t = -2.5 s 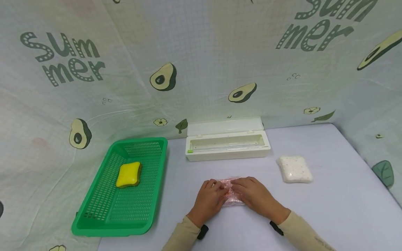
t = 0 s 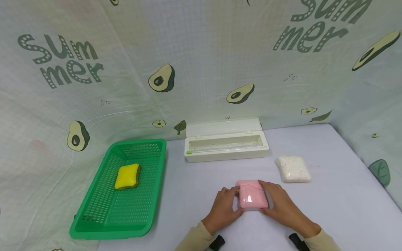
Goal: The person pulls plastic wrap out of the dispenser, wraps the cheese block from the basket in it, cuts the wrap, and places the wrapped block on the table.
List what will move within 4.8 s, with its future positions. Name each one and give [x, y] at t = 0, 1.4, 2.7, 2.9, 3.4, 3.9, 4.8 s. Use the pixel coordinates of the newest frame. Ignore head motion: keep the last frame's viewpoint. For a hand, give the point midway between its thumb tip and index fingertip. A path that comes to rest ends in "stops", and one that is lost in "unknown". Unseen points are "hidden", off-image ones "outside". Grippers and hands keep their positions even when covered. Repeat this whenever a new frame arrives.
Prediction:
pink wrapped block: [252, 195] [310, 200] stops
left hand: [244, 201] [301, 208] [208, 152] [207, 153] [206, 153] [203, 150] [199, 148]
right hand: [263, 198] [326, 203] [251, 150] [248, 150] [248, 149] [249, 146] [254, 146]

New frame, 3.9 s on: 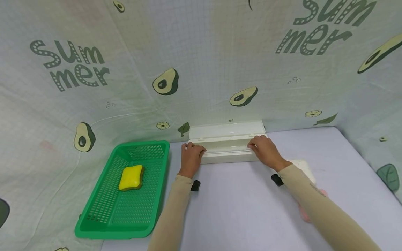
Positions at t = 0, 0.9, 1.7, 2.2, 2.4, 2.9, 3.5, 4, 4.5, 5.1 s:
clear plastic wrap sheet: [227, 150] [227, 148] [229, 149] [229, 148] [229, 148] [229, 146] [229, 145] [229, 143] [229, 141] [230, 139]
left hand: [206, 152] [202, 150] [200, 152] [199, 150] [199, 148] [198, 145] [195, 144] [194, 140] [191, 136] [189, 133]
right hand: [252, 148] [257, 149] [262, 150] [264, 149] [265, 147] [267, 144] [270, 141] [273, 137] [275, 133] [278, 128]

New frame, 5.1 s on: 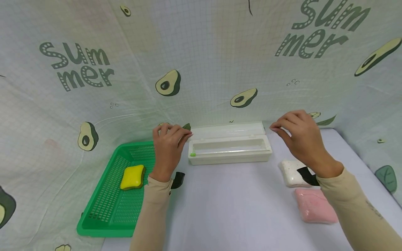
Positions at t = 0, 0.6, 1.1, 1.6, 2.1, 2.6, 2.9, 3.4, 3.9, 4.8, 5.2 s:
clear plastic wrap sheet: [231, 139] [231, 137] [231, 133] [232, 131] [233, 129] [235, 128] [234, 128] [234, 128] [238, 163] [236, 196] [235, 196]
left hand: [191, 133] [189, 128] [187, 122] [186, 119] [185, 115] [185, 113] [184, 112] [182, 116] [191, 185] [205, 248] [206, 250]
right hand: [277, 129] [279, 123] [282, 116] [286, 112] [291, 107] [292, 107] [294, 104] [297, 106] [310, 173] [280, 248] [280, 247]

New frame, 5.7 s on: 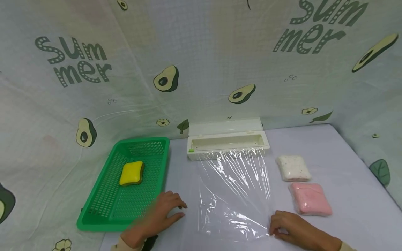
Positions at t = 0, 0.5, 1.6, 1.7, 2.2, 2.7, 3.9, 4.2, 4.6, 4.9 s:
yellow cheese block: [132, 173] [133, 173] [134, 172] [134, 171] [137, 168] [140, 160] [214, 192] [227, 203] [232, 210] [233, 211]
left hand: [186, 215] [144, 172] [137, 171] [137, 171] [138, 168] [139, 161] [220, 195] [234, 205] [240, 213] [241, 214]

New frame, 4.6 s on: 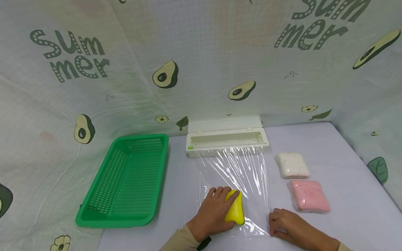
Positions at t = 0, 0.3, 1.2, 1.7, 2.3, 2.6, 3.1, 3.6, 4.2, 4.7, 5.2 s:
yellow cheese block: [231, 207] [232, 209] [235, 206] [235, 206] [235, 206] [235, 206] [234, 197] [233, 197] [233, 195] [231, 183] [230, 177]
clear plastic wrap sheet: [234, 190] [233, 191] [234, 191] [234, 190] [233, 189] [234, 186] [233, 183] [232, 181] [231, 178] [231, 175] [230, 173]
left hand: [238, 210] [240, 212] [244, 209] [213, 236] [205, 232] [206, 224] [206, 213] [225, 211] [230, 202] [227, 186] [227, 170]
right hand: [275, 243] [275, 243] [275, 242] [275, 241] [276, 237] [274, 222] [268, 206] [241, 210] [239, 198] [236, 181] [234, 181]

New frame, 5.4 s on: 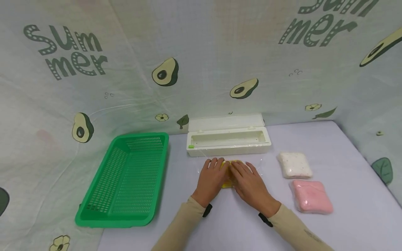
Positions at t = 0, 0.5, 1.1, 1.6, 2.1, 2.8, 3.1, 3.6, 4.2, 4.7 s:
yellow cheese block: [230, 174] [230, 170] [230, 167] stops
small green cutter slider: [191, 147] [191, 147] [191, 147] [191, 147] [191, 147] [191, 147] [191, 147] [191, 146] [198, 145] [200, 145]
left hand: [229, 171] [229, 174] [223, 160] [196, 145] stops
right hand: [235, 178] [235, 175] [234, 170] [235, 170] [233, 170] [197, 151] [193, 148] [193, 147] [200, 147] [203, 147]

